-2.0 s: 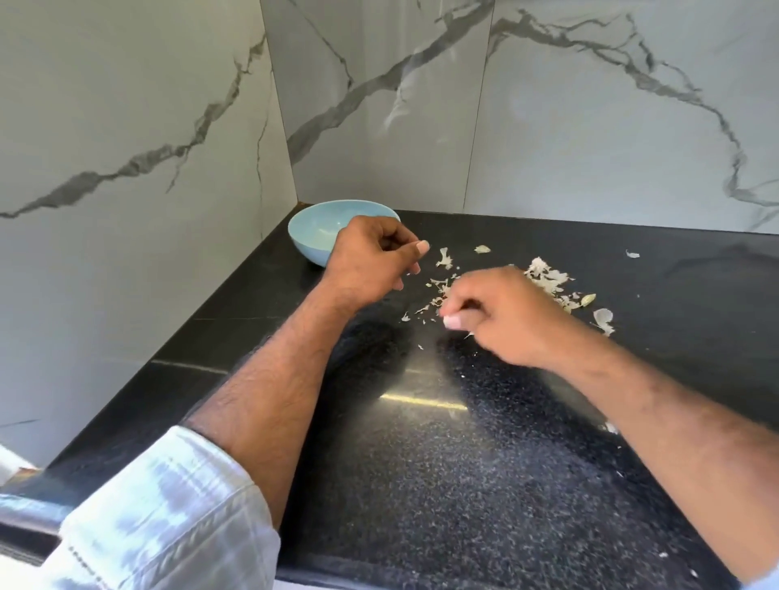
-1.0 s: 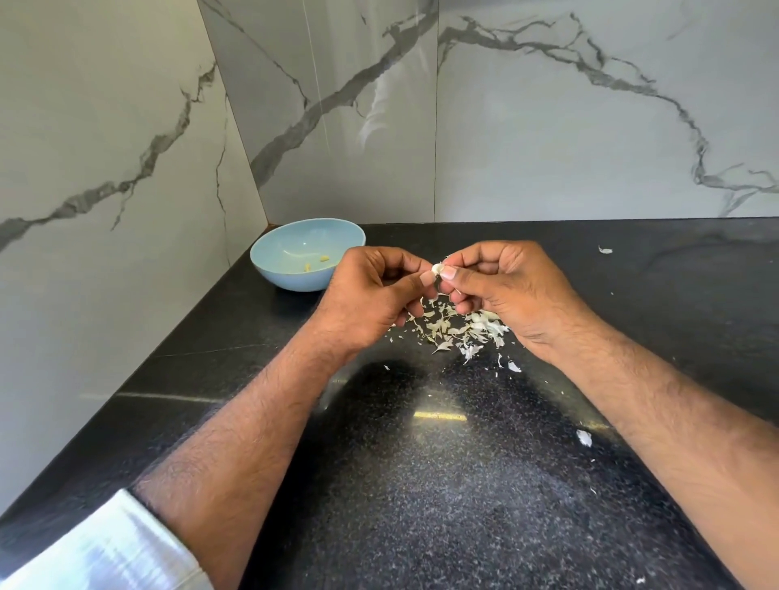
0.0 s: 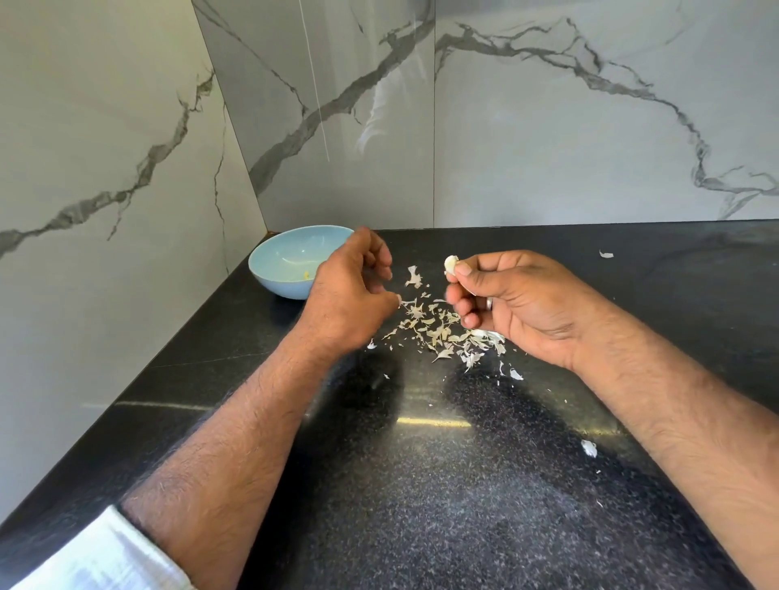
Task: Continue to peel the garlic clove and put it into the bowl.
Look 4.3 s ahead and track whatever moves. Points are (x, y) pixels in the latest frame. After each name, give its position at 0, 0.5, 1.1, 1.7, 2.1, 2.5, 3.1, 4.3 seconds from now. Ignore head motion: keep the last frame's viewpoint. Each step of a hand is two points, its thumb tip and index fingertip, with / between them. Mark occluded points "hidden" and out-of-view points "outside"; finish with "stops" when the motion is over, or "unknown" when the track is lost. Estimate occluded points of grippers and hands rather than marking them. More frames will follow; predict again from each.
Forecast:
small pale garlic clove: (452, 264) (441, 276) (439, 277) (438, 285) (453, 266) (448, 269) (443, 274) (447, 277)
left hand: (396, 294)/(388, 276) (428, 276)/(429, 278) (426, 276)/(428, 282) (423, 282)/(423, 290) (419, 275)/(410, 288) (445, 283)/(441, 270) (434, 279)/(441, 267) (437, 290)/(436, 276)

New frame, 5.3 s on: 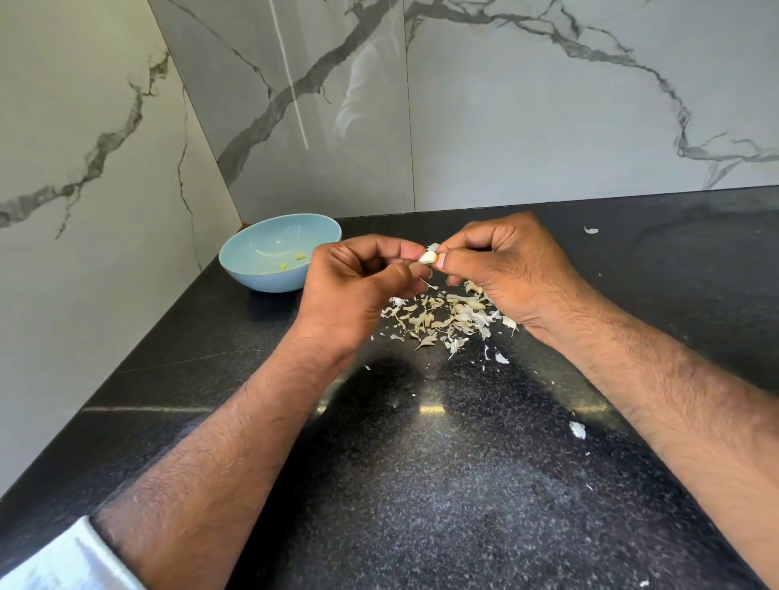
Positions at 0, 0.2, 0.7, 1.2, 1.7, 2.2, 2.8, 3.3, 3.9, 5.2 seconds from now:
small pale garlic clove: (427, 258) (429, 256) (430, 266) (430, 268) (421, 262) (427, 261) (433, 258) (429, 262) (429, 261) (438, 280)
left hand: (415, 272)/(419, 258) (415, 272)/(422, 257) (419, 276)/(413, 259) (425, 272)/(424, 274) (409, 264)/(413, 271) (414, 262)/(420, 276) (416, 265)/(426, 279) (415, 271)/(421, 284) (422, 265)/(426, 279) (409, 264)/(391, 283)
right hand: (438, 259)/(434, 260) (447, 265)/(451, 268) (431, 266)/(432, 265) (431, 265)/(425, 278) (434, 249)/(440, 257) (433, 263)/(428, 253) (441, 264)/(433, 247) (438, 266)/(424, 258) (441, 267)/(431, 253) (448, 289)/(436, 276)

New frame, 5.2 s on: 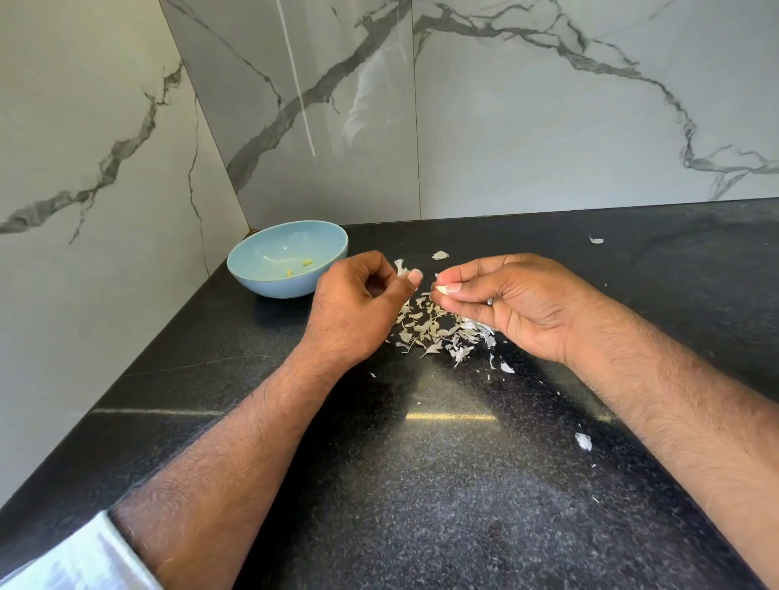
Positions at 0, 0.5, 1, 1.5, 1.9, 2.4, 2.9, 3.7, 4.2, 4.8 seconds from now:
small pale garlic clove: (444, 288) (439, 282) (426, 269) (416, 259) (431, 268) (428, 267) (410, 256) (452, 241) (429, 273) (310, 230)
left hand: (415, 272)/(397, 291) (441, 302)/(434, 282) (418, 272)/(420, 275) (400, 262)/(411, 280) (422, 273)/(419, 283) (416, 270)/(418, 288) (400, 262)/(413, 279) (372, 249)/(382, 270) (363, 244)/(370, 263) (222, 233)/(238, 246)
right hand: (453, 298)/(442, 284) (454, 281)/(451, 259) (460, 300)/(470, 284) (472, 297)/(490, 301) (437, 274)/(434, 268) (438, 275)/(435, 276) (463, 265)/(454, 286) (451, 243)/(444, 273) (435, 275)/(427, 274) (306, 233)/(314, 231)

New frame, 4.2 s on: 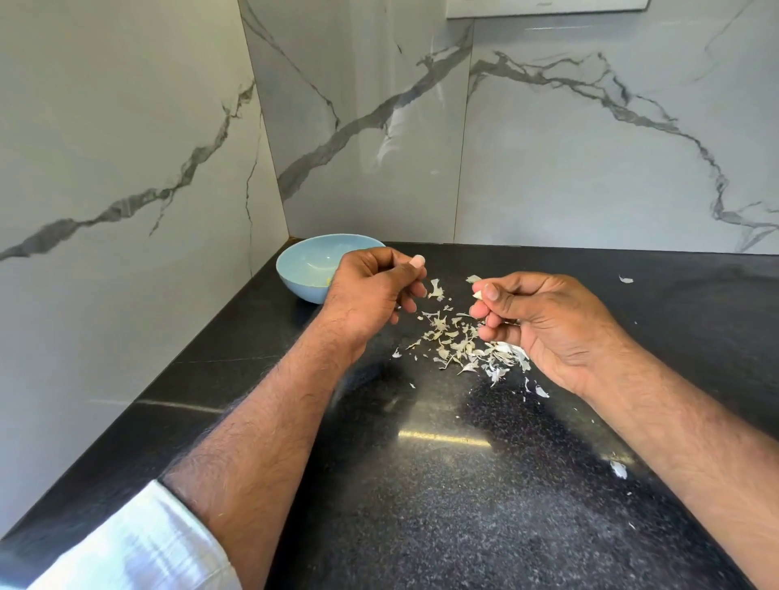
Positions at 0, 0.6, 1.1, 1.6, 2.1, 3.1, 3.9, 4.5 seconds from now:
small pale garlic clove: (478, 294) (361, 243) hidden hidden hidden hidden hidden hidden
left hand: (414, 261)/(417, 280) (280, 238)/(293, 252) (352, 254)/(356, 241) (452, 271)/(479, 268) (472, 270)/(461, 282) (421, 272)/(412, 290) (443, 293)/(438, 294) (451, 294)/(448, 296)
right hand: (486, 297)/(474, 295) (357, 246)/(364, 245) (442, 271)/(439, 262) (563, 266)/(551, 284) (498, 306)/(486, 303) (468, 313)/(459, 315) (477, 299)/(474, 286) (473, 298)/(468, 290)

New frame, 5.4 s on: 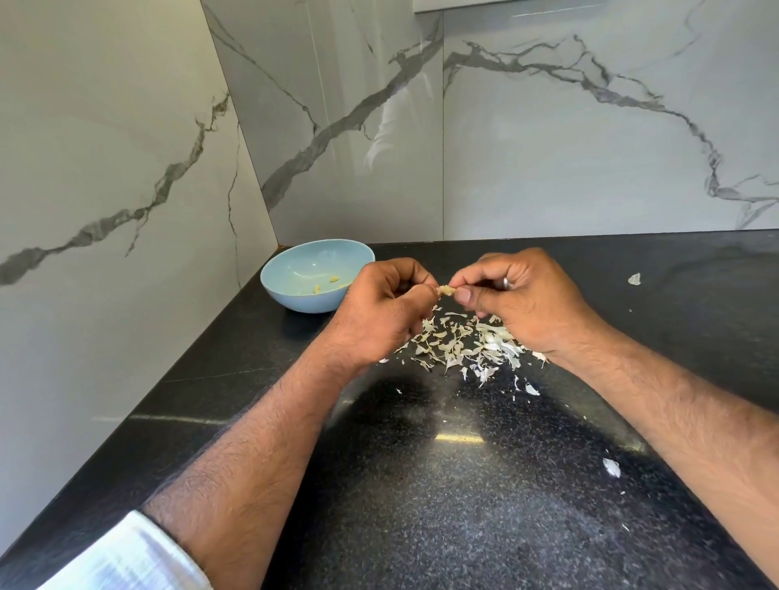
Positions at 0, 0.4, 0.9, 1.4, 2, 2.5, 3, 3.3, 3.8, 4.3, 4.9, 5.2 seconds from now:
slender garlic clove: (446, 291) (454, 279) (446, 283) (461, 253) (449, 273) (448, 278) (452, 269) (453, 275) (450, 285) (448, 296) (454, 279) (453, 277)
left hand: (427, 290)/(430, 302) (431, 296)/(423, 277) (435, 284)/(432, 289) (441, 284)/(435, 293) (447, 288)/(444, 273) (435, 283)/(441, 282) (432, 307)/(422, 299) (421, 286)/(399, 296) (438, 284)/(442, 290) (432, 293)/(435, 299) (431, 316)/(431, 284) (448, 291)/(443, 277)
right hand: (453, 294)/(448, 286) (464, 295)/(454, 288) (456, 299)/(447, 302) (471, 272)/(465, 267) (462, 286)/(459, 276) (459, 292)/(459, 284) (466, 289)/(451, 290) (467, 290)/(457, 292) (463, 293)/(462, 288) (459, 297)/(462, 296) (465, 298)/(455, 293) (465, 295)/(454, 292)

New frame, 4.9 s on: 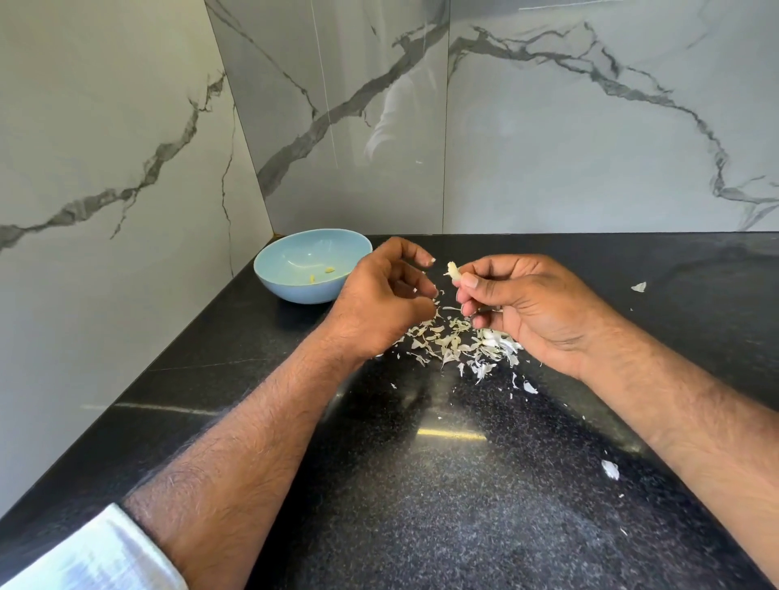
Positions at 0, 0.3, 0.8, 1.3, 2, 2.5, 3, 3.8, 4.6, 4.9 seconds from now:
slender garlic clove: (454, 271) (453, 270) (445, 270) (450, 288) (457, 282) (432, 246) (452, 279) (454, 284) (451, 273) (456, 274)
left hand: (428, 309)/(430, 276) (446, 284)/(442, 269) (442, 283)/(428, 268) (452, 293)/(430, 246) (455, 292)/(424, 247) (432, 261)/(416, 214) (443, 280)/(444, 266) (451, 281)/(451, 273) (437, 272)/(443, 258) (445, 278)/(447, 261)
right hand: (464, 291)/(454, 286) (465, 289)/(453, 285) (457, 294)/(454, 298) (459, 282)/(456, 288) (465, 279)/(458, 289) (477, 286)/(489, 280) (460, 281)/(453, 284) (457, 293)/(453, 303) (465, 290)/(448, 298) (460, 290)/(454, 296)

